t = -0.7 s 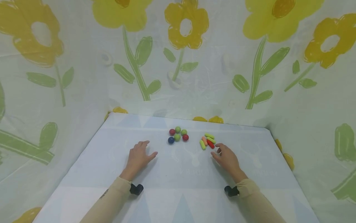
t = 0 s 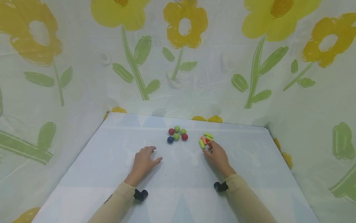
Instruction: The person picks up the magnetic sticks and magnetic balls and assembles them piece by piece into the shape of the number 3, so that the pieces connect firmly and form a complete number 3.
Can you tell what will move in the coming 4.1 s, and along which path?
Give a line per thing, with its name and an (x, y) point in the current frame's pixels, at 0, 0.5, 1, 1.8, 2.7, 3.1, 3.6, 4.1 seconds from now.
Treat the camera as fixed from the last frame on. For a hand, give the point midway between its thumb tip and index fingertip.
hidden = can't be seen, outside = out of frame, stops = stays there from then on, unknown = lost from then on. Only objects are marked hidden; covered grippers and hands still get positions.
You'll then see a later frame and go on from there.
yellow-green magnetic stick: (201, 144) (201, 144) (200, 144) (198, 150) (192, 157) (188, 160) (184, 163) (179, 167)
left hand: (157, 154) (160, 157) (161, 159) (164, 161) (167, 163) (169, 164) (172, 165) (173, 166)
right hand: (205, 149) (202, 147) (202, 148) (200, 153) (194, 160) (191, 162) (187, 165) (182, 168)

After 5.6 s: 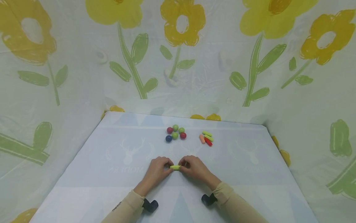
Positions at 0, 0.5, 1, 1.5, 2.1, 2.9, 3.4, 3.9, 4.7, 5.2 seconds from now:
red magnetic ball: (183, 136) (183, 136) (183, 136) (183, 136) (183, 136) (184, 146) (185, 153) (186, 158) (186, 165) (186, 165)
right hand: (178, 167) (183, 155) (185, 142) (183, 137) (181, 138) (182, 147) (184, 154) (184, 160) (185, 167) (185, 167)

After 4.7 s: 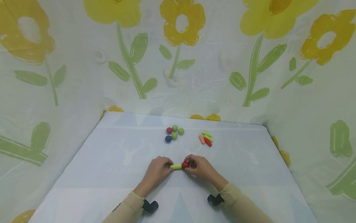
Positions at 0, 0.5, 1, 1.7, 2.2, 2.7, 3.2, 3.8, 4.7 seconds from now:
blue magnetic ball: (168, 139) (168, 139) (168, 139) (168, 139) (168, 139) (168, 139) (167, 138) (167, 142) (166, 154)
left hand: (172, 168) (172, 167) (168, 160) (161, 150) (162, 143) (166, 139) (168, 139) (167, 143) (166, 155)

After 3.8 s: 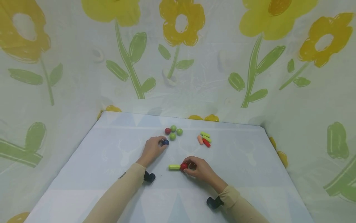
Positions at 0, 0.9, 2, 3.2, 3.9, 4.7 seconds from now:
blue magnetic ball: (165, 142) (164, 155) (165, 165) (167, 166) hidden hidden
left hand: (165, 143) (164, 156) (164, 166) (176, 166) (183, 167) (183, 167)
right hand: (182, 168) (182, 168) (183, 168) (184, 168) (184, 168) (199, 153)

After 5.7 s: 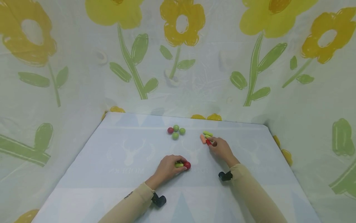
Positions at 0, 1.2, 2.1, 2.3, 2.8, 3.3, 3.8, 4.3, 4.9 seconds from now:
red magnetic stick: (209, 142) (197, 154) (192, 155) (190, 154) (187, 155) stops
right hand: (209, 144) (196, 156) (190, 156) (189, 155) (186, 156) (187, 155) (186, 155) (186, 155) (190, 144)

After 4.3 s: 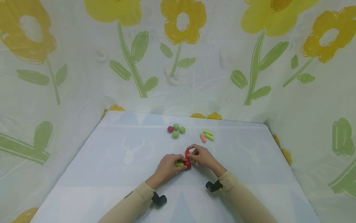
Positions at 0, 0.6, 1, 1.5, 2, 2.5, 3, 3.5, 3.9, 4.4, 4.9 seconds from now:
green magnetic ball: (182, 130) (182, 130) (182, 130) (182, 130) (182, 130) (183, 132) (186, 138) (187, 144) (187, 146) stops
right hand: (186, 154) (190, 143) (188, 136) (185, 131) (181, 130) (181, 132) (184, 138) (186, 145) stops

